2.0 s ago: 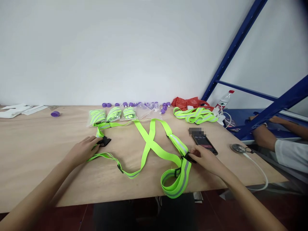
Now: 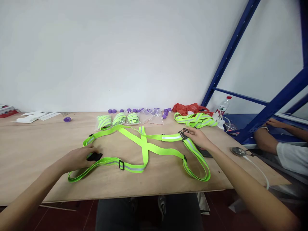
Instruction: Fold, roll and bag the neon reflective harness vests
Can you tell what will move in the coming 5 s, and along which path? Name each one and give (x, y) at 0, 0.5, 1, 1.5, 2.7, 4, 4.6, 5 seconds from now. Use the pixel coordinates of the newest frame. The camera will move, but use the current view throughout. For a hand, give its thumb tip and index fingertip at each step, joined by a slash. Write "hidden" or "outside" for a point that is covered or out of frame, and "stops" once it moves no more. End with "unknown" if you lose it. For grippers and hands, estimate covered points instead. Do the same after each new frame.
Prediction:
neon reflective harness vest: (144, 149) (143, 144) (141, 142) (143, 142) (135, 142) (178, 145) (184, 140) (189, 130)
right hand: (182, 133)/(182, 132) (197, 117)/(200, 120) (213, 117)/(216, 118) (196, 115)/(199, 116) (174, 127)/(174, 127) (200, 101)/(186, 113) (194, 112)/(191, 109) (203, 88)/(200, 92)

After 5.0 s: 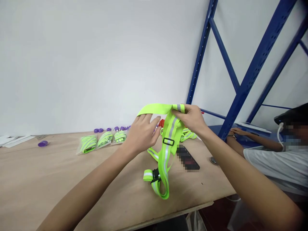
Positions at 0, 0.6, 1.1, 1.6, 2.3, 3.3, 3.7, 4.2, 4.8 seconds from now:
neon reflective harness vest: (166, 144) (148, 149) (136, 142) (136, 144) (143, 143) (146, 136) (143, 135) (137, 143) (132, 135)
left hand: (161, 128)/(162, 121) (145, 113)/(144, 128) (130, 110)/(131, 114) (135, 112)/(135, 119) (147, 123)/(144, 124) (145, 121)/(144, 124) (140, 118)/(138, 123) (138, 117)/(138, 123) (127, 127)/(135, 126)
right hand: (173, 110)/(172, 113) (149, 117)/(143, 113) (144, 115)/(143, 117) (151, 123)/(149, 129) (148, 122)/(145, 121) (150, 117)/(152, 105) (145, 117)/(150, 114) (140, 117)/(141, 116) (142, 91)/(142, 106)

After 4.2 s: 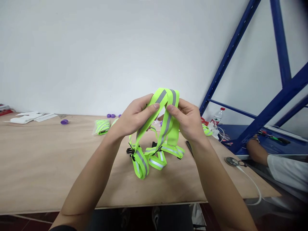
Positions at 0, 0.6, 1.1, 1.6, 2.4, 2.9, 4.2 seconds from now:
neon reflective harness vest: (159, 133) (156, 124) (164, 123) (173, 101) (146, 155) stops
left hand: (165, 104)/(162, 111) (150, 114)/(159, 114) (154, 105)/(157, 113) (138, 129)/(129, 130) (136, 132)/(135, 125) (104, 181)/(111, 166) (122, 176)/(126, 175)
right hand: (165, 105)/(163, 103) (178, 69)/(171, 90) (198, 55)/(174, 73) (242, 5)/(195, 27) (146, 120)/(147, 120) (177, 176)/(173, 178) (173, 160)/(178, 170)

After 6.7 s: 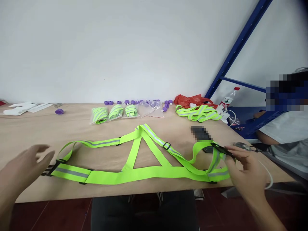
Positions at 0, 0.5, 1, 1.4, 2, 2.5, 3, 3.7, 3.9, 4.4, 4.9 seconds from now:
neon reflective harness vest: (144, 160) (145, 159) (145, 153) (137, 149) (137, 151) (139, 151) (139, 151) (140, 152) (139, 153) (139, 152) (134, 153)
right hand: (222, 155)/(226, 153) (202, 156)/(202, 155) (230, 156)/(234, 157) (183, 162)/(179, 164) (189, 172)/(185, 160) (197, 172)/(190, 163) (164, 127)/(157, 124) (159, 115)/(157, 113) (159, 115)/(157, 113) (158, 119)/(158, 113) (153, 150)/(149, 150)

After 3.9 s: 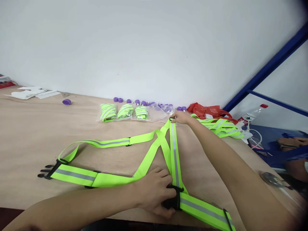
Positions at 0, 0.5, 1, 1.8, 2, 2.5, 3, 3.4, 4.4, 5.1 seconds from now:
neon reflective harness vest: (147, 164) (148, 164) (146, 168) (147, 164) (149, 165) (150, 166) (152, 160) (153, 157) (159, 165) (163, 168)
left hand: (173, 214)/(168, 196) (180, 219)/(175, 187) (63, 167)/(61, 158) (42, 157)/(36, 155) (97, 170)/(102, 164) (142, 212)/(143, 196) (132, 194)/(132, 184) (127, 193)/(130, 187) (127, 194)/(130, 187) (129, 195)/(130, 185)
right hand: (172, 122)/(170, 119) (171, 127)/(170, 120) (167, 167)/(162, 166) (116, 213)/(110, 196) (119, 218)/(111, 202) (159, 214)/(151, 217) (147, 191)/(145, 182) (156, 195)/(155, 193) (143, 129)/(138, 128) (157, 114)/(154, 108)

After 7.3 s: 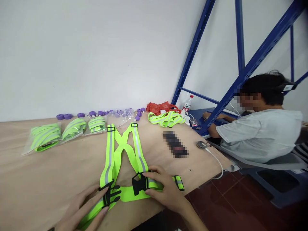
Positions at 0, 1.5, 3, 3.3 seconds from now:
neon reflective harness vest: (124, 170) (129, 169) (129, 171) (130, 174)
right hand: (146, 193)/(142, 175) (144, 190)/(142, 177) (146, 187)/(144, 169) (177, 184)/(174, 169)

